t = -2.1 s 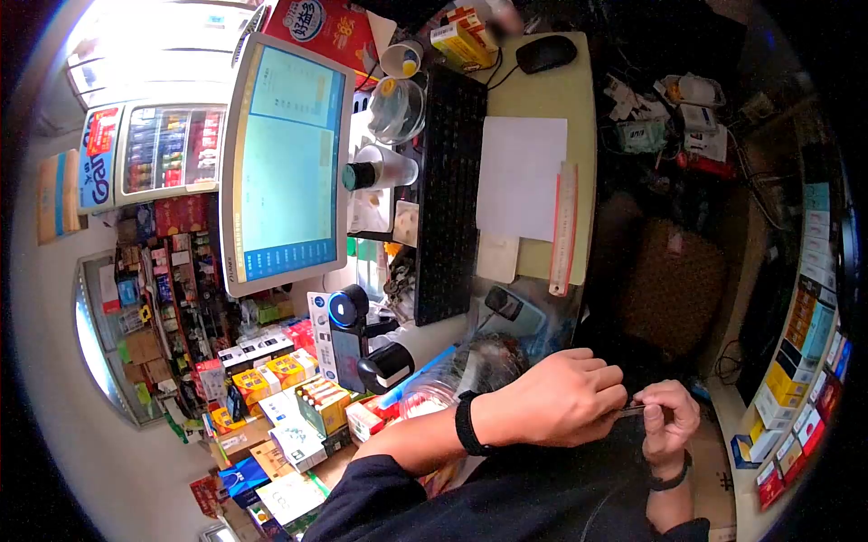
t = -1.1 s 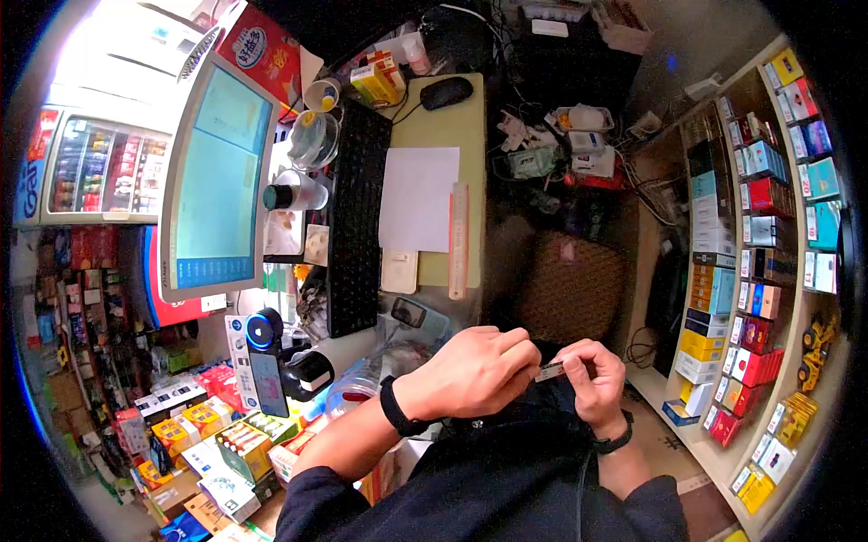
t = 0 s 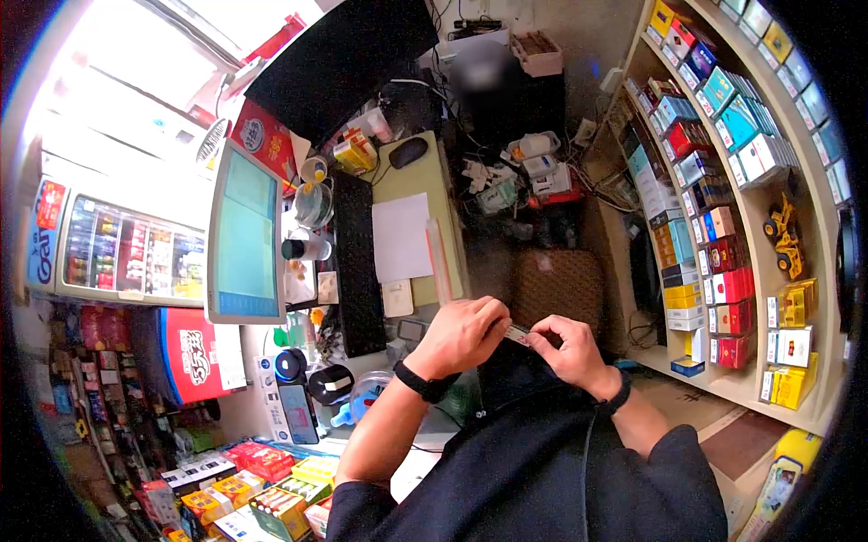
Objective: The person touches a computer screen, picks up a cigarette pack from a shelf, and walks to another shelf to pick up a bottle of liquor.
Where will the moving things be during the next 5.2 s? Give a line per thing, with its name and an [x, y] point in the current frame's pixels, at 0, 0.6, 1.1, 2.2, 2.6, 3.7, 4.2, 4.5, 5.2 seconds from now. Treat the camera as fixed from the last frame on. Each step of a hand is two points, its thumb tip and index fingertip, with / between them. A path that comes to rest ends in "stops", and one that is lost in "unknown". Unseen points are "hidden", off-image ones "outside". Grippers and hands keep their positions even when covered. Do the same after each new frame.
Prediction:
small white price tag: [518, 335] [530, 337] [532, 339] [549, 328] [547, 331] [546, 324] [541, 321] stops
left hand: [507, 323]/[501, 319] [514, 323]/[507, 319] [510, 311]/[503, 305] [309, 221]/[277, 186] [304, 222]/[270, 198] [316, 183]/[285, 161] unknown
right hand: [531, 336]/[535, 333] [545, 337]/[548, 336] [547, 338]/[548, 337] [564, 329]/[563, 332] [561, 330]/[560, 333] [559, 325]/[559, 329] [553, 322]/[553, 325] stops

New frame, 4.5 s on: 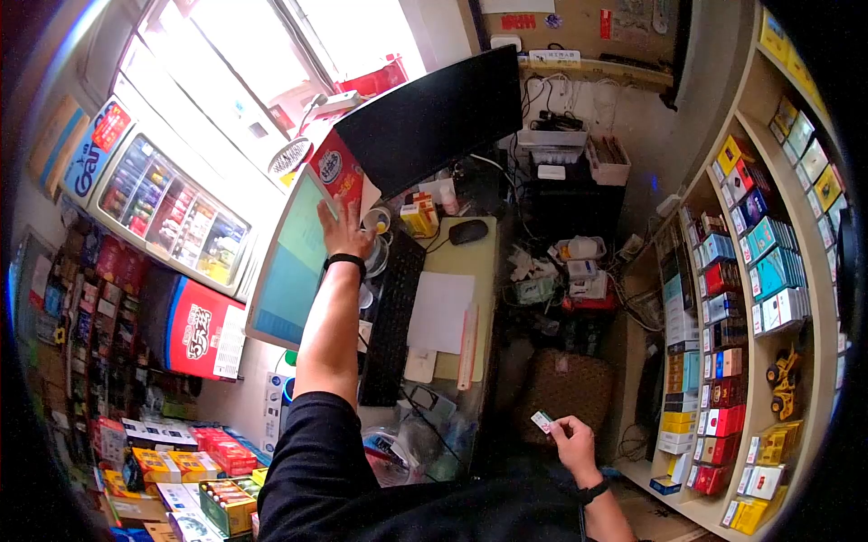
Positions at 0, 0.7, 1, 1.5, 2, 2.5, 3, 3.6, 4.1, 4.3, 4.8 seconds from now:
left hand: [373, 226]/[352, 200] [385, 227]/[360, 200] [389, 243]/[363, 213] unknown

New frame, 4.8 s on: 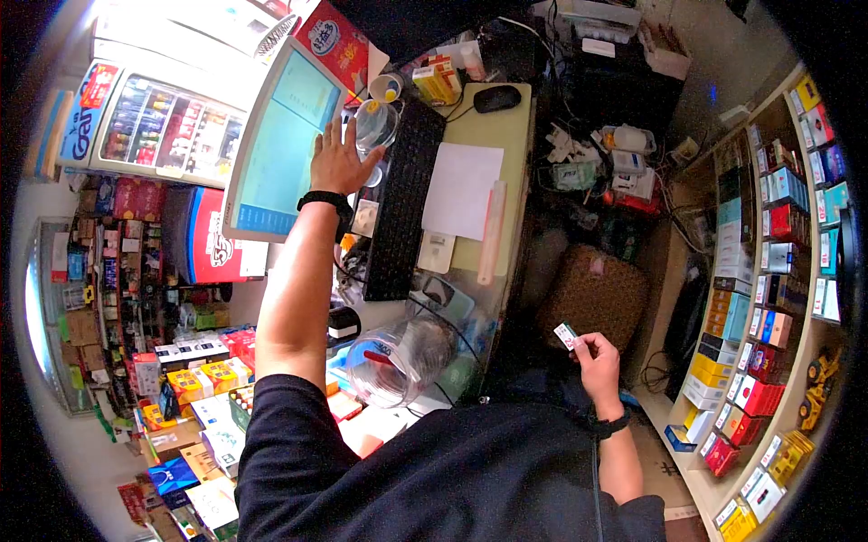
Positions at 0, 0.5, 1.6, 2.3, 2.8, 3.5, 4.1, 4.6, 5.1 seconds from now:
left hand: [382, 149]/[349, 116] [378, 150]/[344, 122] [386, 149]/[356, 117] [432, 149]/[400, 104] [500, 207]/[494, 143] [282, 194]/[198, 195] [268, 233]/[212, 221] stops

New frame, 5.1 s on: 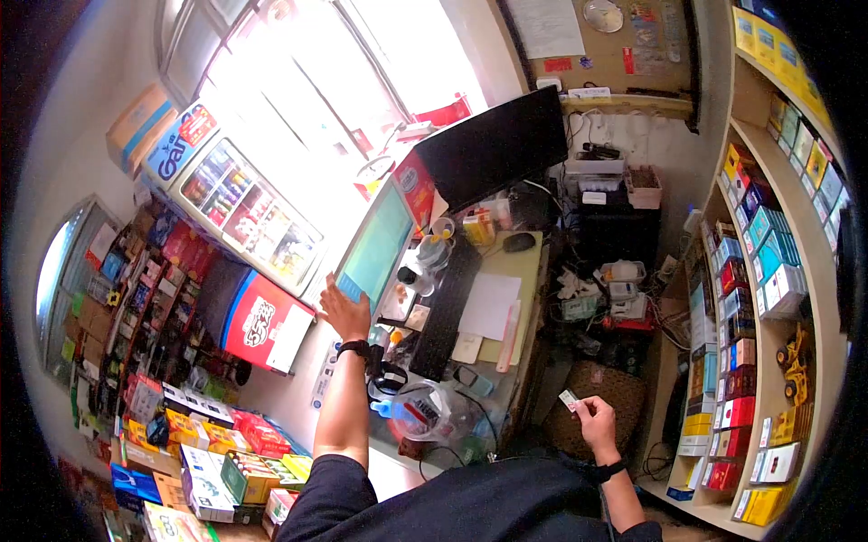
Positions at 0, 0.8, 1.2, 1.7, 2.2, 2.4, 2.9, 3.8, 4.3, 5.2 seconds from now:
small white price tag: [570, 401] [579, 399] [644, 384] [686, 299] [699, 218] [701, 216] [707, 217] stops
left hand: [358, 296]/[328, 273] [490, 273]/[468, 241] [526, 322]/[523, 314] [520, 343]/[512, 333] [521, 335]/[513, 326] [520, 330]/[512, 324] stops
right hand: [579, 402]/[578, 408] [590, 401]/[591, 400] [651, 387]/[651, 387] [689, 300]/[690, 296] [703, 215]/[706, 216] [704, 213]/[706, 210] [713, 210]/[714, 210] [710, 213]/[712, 210] stops

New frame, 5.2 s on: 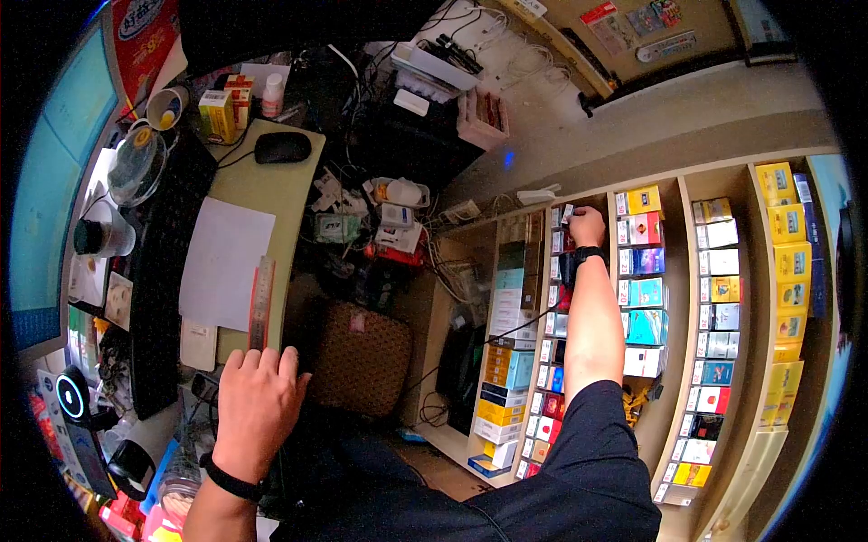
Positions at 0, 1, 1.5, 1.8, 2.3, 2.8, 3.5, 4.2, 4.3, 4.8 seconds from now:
left hand: [303, 376]/[287, 363] [303, 376]/[288, 361] [303, 376]/[287, 359] [304, 377]/[288, 358] [304, 378]/[289, 357] [305, 377]/[289, 357] [304, 379]/[290, 357] [318, 393]/[302, 373] [317, 394]/[303, 373] [325, 406]/[308, 383]
right hand: [570, 216]/[577, 212] [569, 218]/[575, 212] [571, 219]/[573, 216] [571, 218]/[571, 216] [569, 218]/[572, 214] [567, 221]/[567, 214] [560, 208]/[566, 203] [423, 416]/[423, 407] [418, 429]/[417, 421] [404, 435]/[404, 424]

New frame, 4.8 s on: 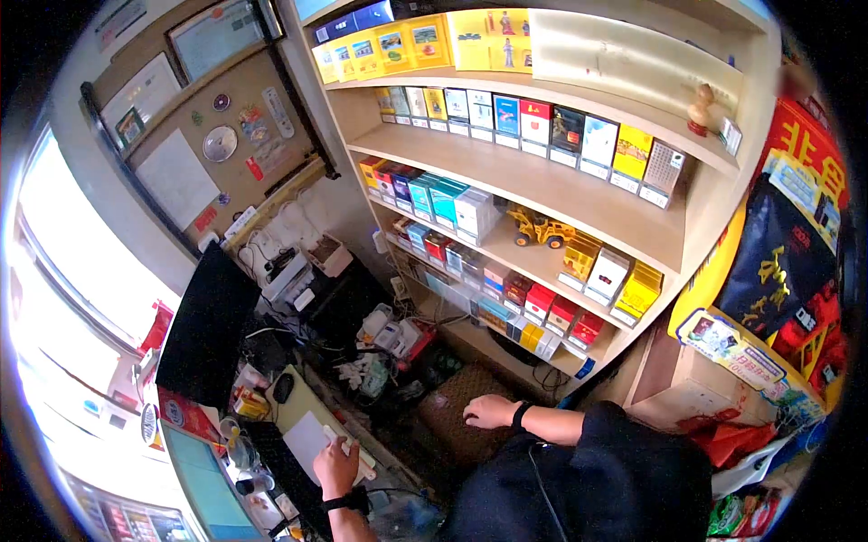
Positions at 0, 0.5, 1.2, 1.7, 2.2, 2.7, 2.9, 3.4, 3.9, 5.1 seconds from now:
right hand: [468, 422]/[467, 416] [474, 431]/[472, 425] [473, 429]/[472, 423] [511, 362]/[512, 358] [543, 325]/[547, 318] [535, 323]/[541, 314] [529, 320]/[535, 312] [498, 308]/[503, 300] [485, 300]/[489, 292] [526, 404]/[533, 401]

